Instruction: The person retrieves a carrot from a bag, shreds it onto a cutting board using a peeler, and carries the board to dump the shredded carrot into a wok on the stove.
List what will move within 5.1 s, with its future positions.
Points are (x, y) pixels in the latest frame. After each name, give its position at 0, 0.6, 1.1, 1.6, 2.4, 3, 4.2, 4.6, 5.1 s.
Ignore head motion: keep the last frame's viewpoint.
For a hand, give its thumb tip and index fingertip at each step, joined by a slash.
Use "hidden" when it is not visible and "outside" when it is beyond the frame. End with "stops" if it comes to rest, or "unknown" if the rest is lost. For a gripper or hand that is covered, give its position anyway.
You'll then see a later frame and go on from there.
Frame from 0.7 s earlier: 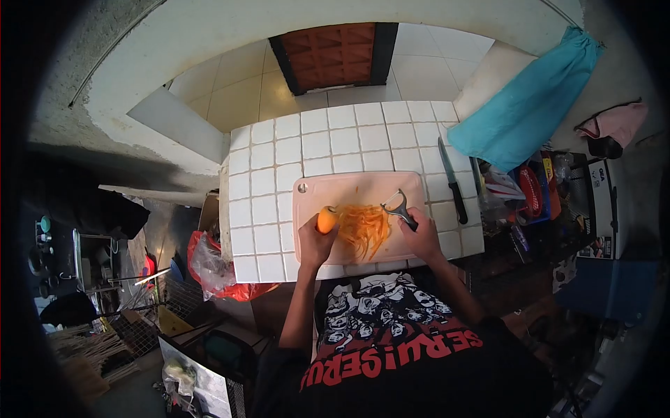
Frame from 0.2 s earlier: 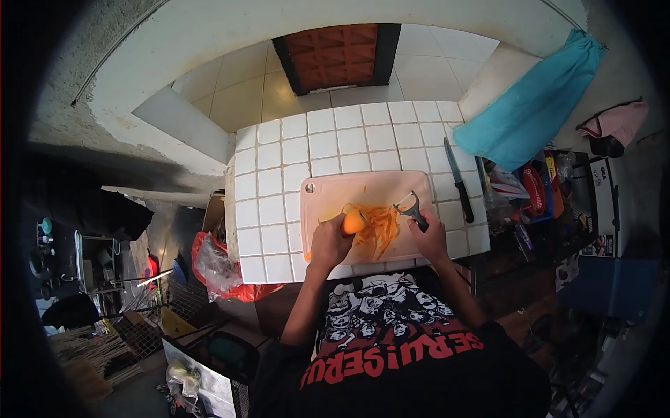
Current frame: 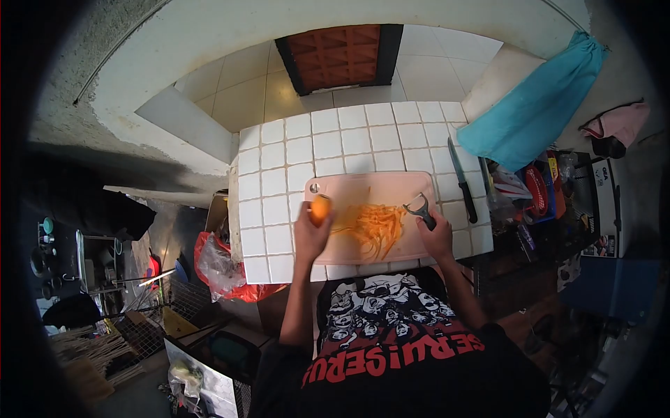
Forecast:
peeled carrot: (319, 209) (285, 207) (278, 216) stops
Y-shaped vegetable peeler: (422, 211) (432, 211) (441, 208) (438, 188) (414, 210) stops
pink cutting board: (372, 216) (372, 216) (373, 219) (360, 242) (306, 408) outside outside outside outside
pile of carrot shreds: (377, 228) (377, 228) (378, 229) (372, 251) outside outside outside outside outside
left hand: (331, 214)/(320, 209) (298, 216)/(287, 211) (308, 232)/(306, 234) (304, 280)/(313, 278) outside outside outside outside outside
right hand: (418, 219)/(425, 218) (426, 216)/(437, 209) (431, 218)/(439, 207) (432, 194)/(434, 191) (320, 410)/(287, 401) outside outside outside outside

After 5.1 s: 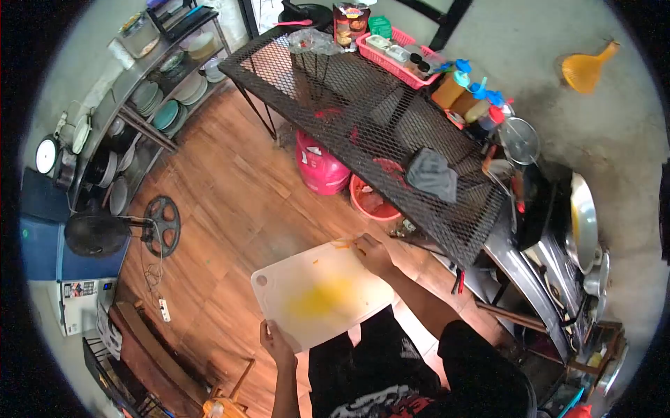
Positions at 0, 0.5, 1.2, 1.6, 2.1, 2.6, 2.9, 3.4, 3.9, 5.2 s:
pink cutting board: (322, 294) (330, 230) (325, 231) (274, 398) outside outside outside outside hidden hidden
clear plastic cup with straw: (215, 410) (215, 410) (215, 410) (215, 410) (215, 410) (215, 410) (215, 410) (221, 411) outside hidden
left hand: (270, 320)/(278, 318) (295, 264)/(299, 265) (298, 270)/(303, 268) (278, 385)/(283, 378) outside outside outside outside outside outside
right hand: (354, 245)/(357, 244) (371, 200)/(374, 197) (383, 206)/(392, 203) (340, 277)/(334, 258) (250, 403)/(257, 398) outside (229, 414)/(213, 409) (226, 415)/(211, 406) outside unknown

